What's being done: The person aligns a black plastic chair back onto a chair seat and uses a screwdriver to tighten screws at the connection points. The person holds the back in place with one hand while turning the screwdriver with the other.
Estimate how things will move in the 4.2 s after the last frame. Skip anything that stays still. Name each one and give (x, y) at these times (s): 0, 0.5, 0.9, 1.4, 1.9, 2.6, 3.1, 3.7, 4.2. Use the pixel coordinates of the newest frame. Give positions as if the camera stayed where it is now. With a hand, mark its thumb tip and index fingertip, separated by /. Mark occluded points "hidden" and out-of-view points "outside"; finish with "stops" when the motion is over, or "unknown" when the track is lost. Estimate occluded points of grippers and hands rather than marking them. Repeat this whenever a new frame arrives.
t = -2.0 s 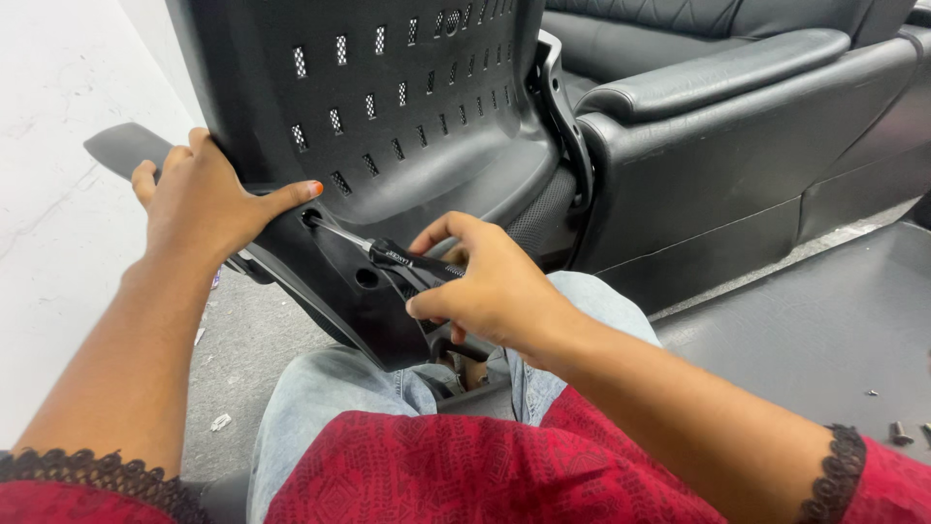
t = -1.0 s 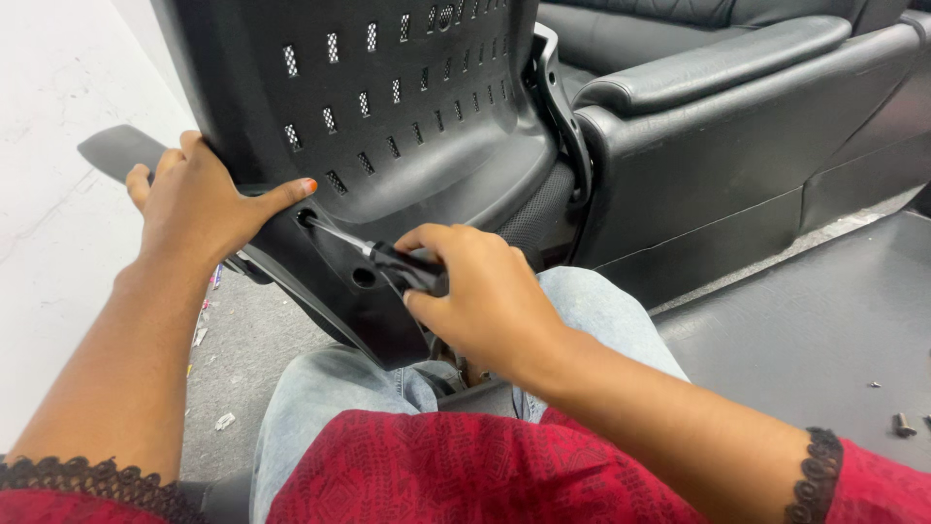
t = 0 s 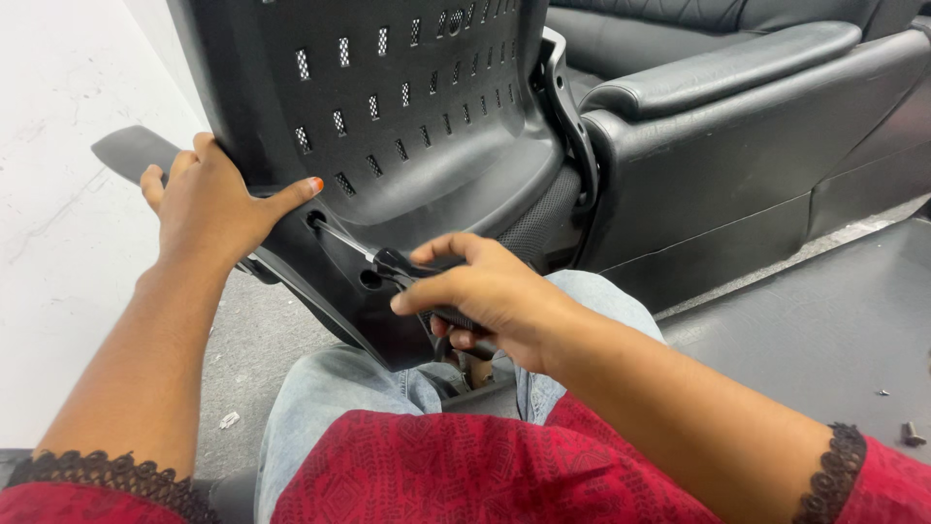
black-handled screwdriver: (397, 268) (394, 269) (396, 271) (398, 258) (398, 265) (402, 262) (393, 255) (371, 262) (368, 269)
left hand: (322, 198)/(240, 163) (322, 192)/(233, 161) (321, 190)/(235, 154) (320, 181)/(226, 152) (322, 185)/(224, 160) (316, 182)/(228, 157) (301, 194)/(231, 163) (313, 203)/(219, 161) (313, 204)/(221, 166)
right hand: (407, 299)/(412, 270) (399, 283)/(402, 258) (413, 263)/(401, 281) (409, 289)/(409, 249) (419, 251)/(407, 273) (417, 305)/(419, 262) (415, 289)/(398, 239) (371, 292)/(374, 248) (378, 255)/(378, 275)

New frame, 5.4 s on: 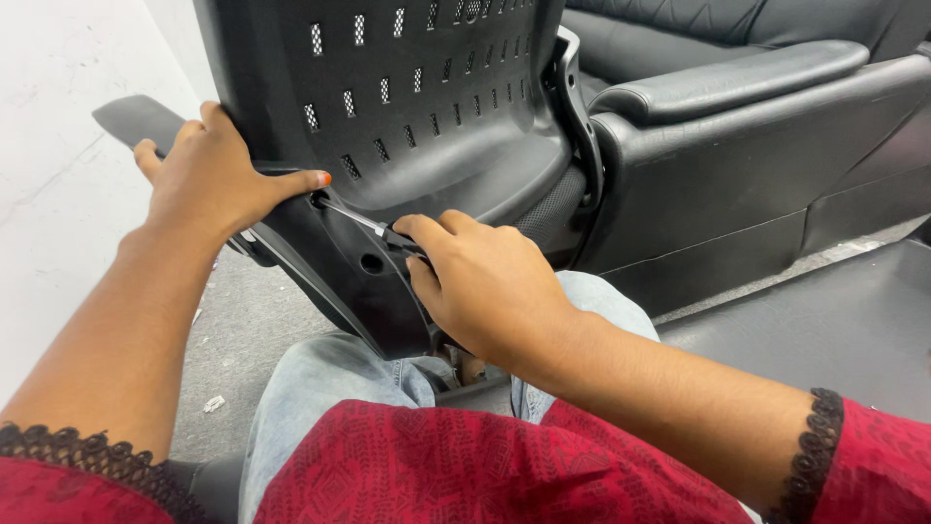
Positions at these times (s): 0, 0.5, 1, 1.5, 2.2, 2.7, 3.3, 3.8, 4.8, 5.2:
black-handled screwdriver: (396, 237) (383, 254) (370, 254) (391, 248) (379, 246) (385, 250) (393, 241) (365, 253) (375, 240) (381, 227)
black plastic chair armrest: (291, 220) (286, 221) (281, 217) (284, 219) (278, 217) (278, 219) (278, 215) (272, 218) stops
left hand: (326, 189)/(230, 134) (326, 186)/(223, 128) (324, 181)/(221, 127) (325, 182)/(218, 121) (322, 180)/(210, 120) (321, 181)/(214, 122) (309, 167)/(223, 115) (305, 165)/(210, 119) (301, 166)/(211, 123) (301, 158)/(208, 116)
right hand: (416, 270)/(407, 225) (398, 302)/(387, 230) (373, 287)/(375, 255) (405, 294)/(410, 246) (384, 265)/(395, 239) (401, 234)/(387, 255) (416, 284)/(402, 220) (368, 281)/(376, 243) (388, 267)/(394, 249) (402, 262)/(397, 216)

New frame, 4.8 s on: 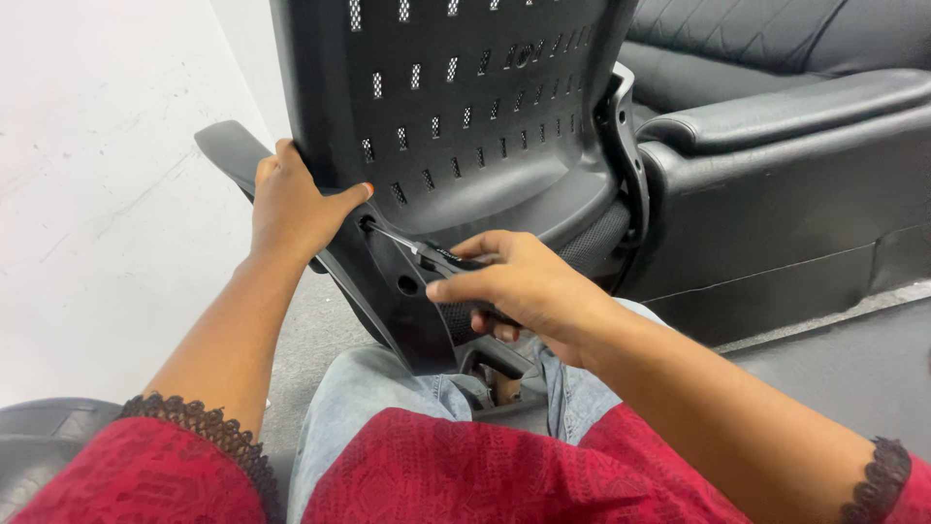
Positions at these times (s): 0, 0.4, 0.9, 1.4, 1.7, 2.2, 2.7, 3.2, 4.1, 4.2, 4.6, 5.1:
black-handled screwdriver: (438, 261) (445, 250) (439, 252) (440, 265) (445, 259) (423, 275) (426, 271) (445, 268) (445, 260) (444, 263) (446, 257) (446, 253)
black plastic chair armrest: (342, 240) (338, 238) (328, 224) (336, 225) (340, 230) (338, 236) (338, 240) (342, 236) stops
left hand: (372, 193)/(301, 156) (372, 186)/(297, 150) (348, 178)/(309, 160) (360, 174)/(306, 156) (371, 206)/(322, 158) (371, 205)/(326, 159) (372, 208)/(319, 160) (378, 210)/(315, 156) (372, 190)/(304, 155) (374, 194)/(304, 154) (370, 190)/(309, 157) (370, 188)/(303, 152)
right hand: (449, 285)/(453, 270) (462, 281)/(459, 240) (451, 273)/(452, 244) (455, 274)/(449, 257) (463, 254)/(446, 256) (421, 306)/(437, 265) (434, 260)/(436, 282) (449, 299)/(453, 261) (457, 240)/(440, 270) (449, 250)/(447, 273) (454, 276)/(460, 257) (460, 238)/(454, 260)

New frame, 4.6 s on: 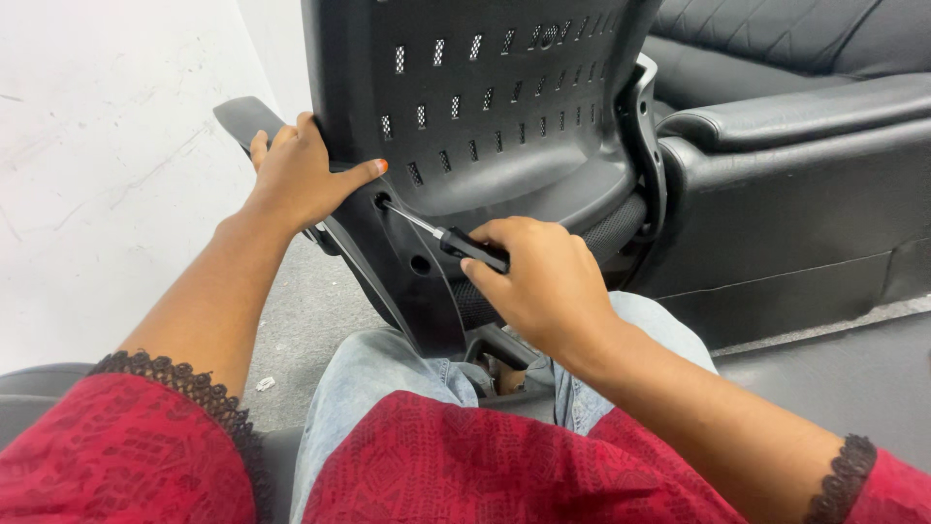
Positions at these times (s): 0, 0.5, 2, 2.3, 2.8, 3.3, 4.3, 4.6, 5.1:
black-handled screwdriver: (463, 245) (462, 241) (464, 249) (466, 246) (458, 248) (457, 251) (458, 249) (446, 257) (439, 263)
left hand: (384, 173)/(324, 135) (384, 170)/(318, 130) (391, 179)/(325, 131) (389, 171)/(296, 119) (362, 177)/(340, 188) (353, 175)/(365, 187) (349, 188)/(375, 204) (337, 187)/(365, 202) (345, 183)/(361, 207)
right hand: (470, 264)/(476, 245) (477, 226)/(469, 247) (479, 263)/(478, 265) (483, 289)/(485, 247) (468, 281)/(467, 236) (466, 285)/(466, 240) (471, 276)/(468, 239) (458, 297)/(461, 241) (448, 274)/(447, 271)

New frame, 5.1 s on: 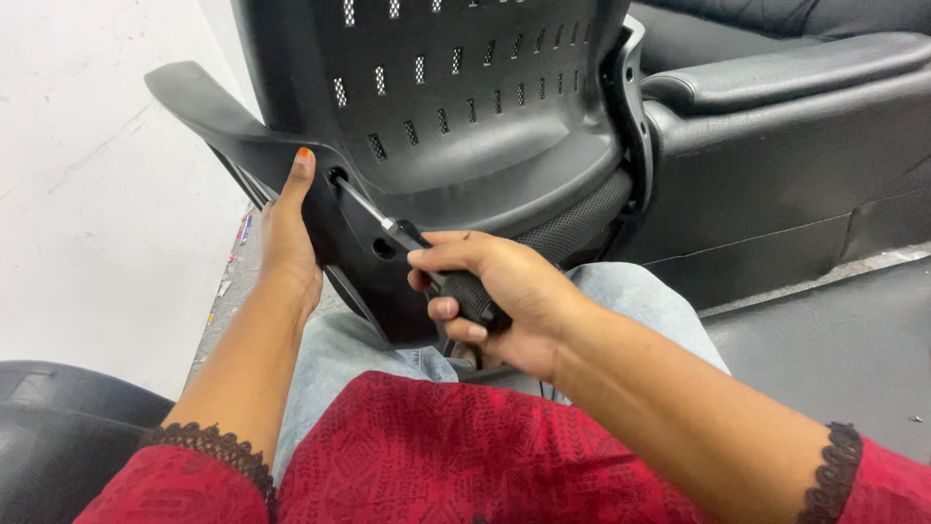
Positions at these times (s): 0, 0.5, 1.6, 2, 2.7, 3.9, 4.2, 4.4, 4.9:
black-handled screwdriver: (412, 243) (440, 229) (422, 234) (421, 229) (432, 228) (443, 209) (428, 219) (425, 225) (435, 219)
black plastic chair armrest: (313, 201) (333, 194) (318, 191) stops
left hand: (304, 155)/(325, 183) (328, 155)/(313, 186) (347, 162)/(289, 103) (349, 156)/(300, 113) (354, 154)/(303, 113) (357, 149)/(285, 116) (355, 149)/(282, 115) (354, 149)/(286, 114) (357, 151)/(297, 110)
right hand: (422, 256)/(421, 252) (453, 269)/(449, 235) (439, 232)/(426, 232) (427, 260)/(424, 202) (449, 208)/(431, 238) (453, 227)/(457, 196) (433, 229)/(440, 221) (439, 214)/(433, 232) (452, 200)/(438, 230)

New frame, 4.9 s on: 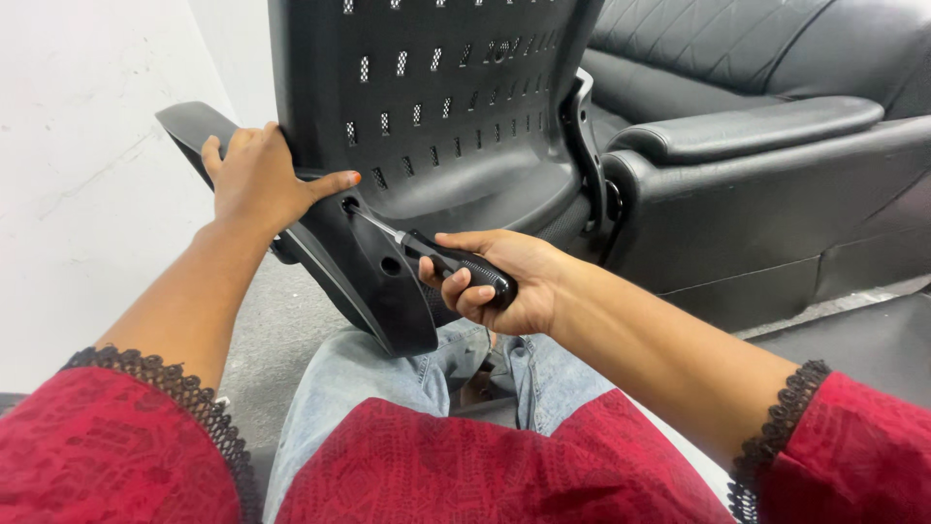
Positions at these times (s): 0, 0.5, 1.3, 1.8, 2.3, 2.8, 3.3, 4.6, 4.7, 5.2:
black-handled screwdriver: (428, 250) (434, 248) (426, 252) (421, 258) (420, 256) (429, 253) (423, 250) (444, 243) (442, 245) (447, 251)
left hand: (358, 187)/(305, 150) (362, 185)/(299, 153) (362, 194)/(301, 151) (357, 205)/(307, 153) (358, 195)/(313, 163) (364, 192)/(312, 157) (365, 194)/(314, 160) stops
right hand: (444, 234)/(430, 260) (443, 266)/(449, 267) (431, 264)/(432, 237) (423, 291)/(429, 242) (423, 248)/(428, 265) (440, 286)/(441, 243) (433, 257)/(431, 249) (448, 259)/(456, 242) (450, 258)/(453, 251) (460, 261)/(459, 265)

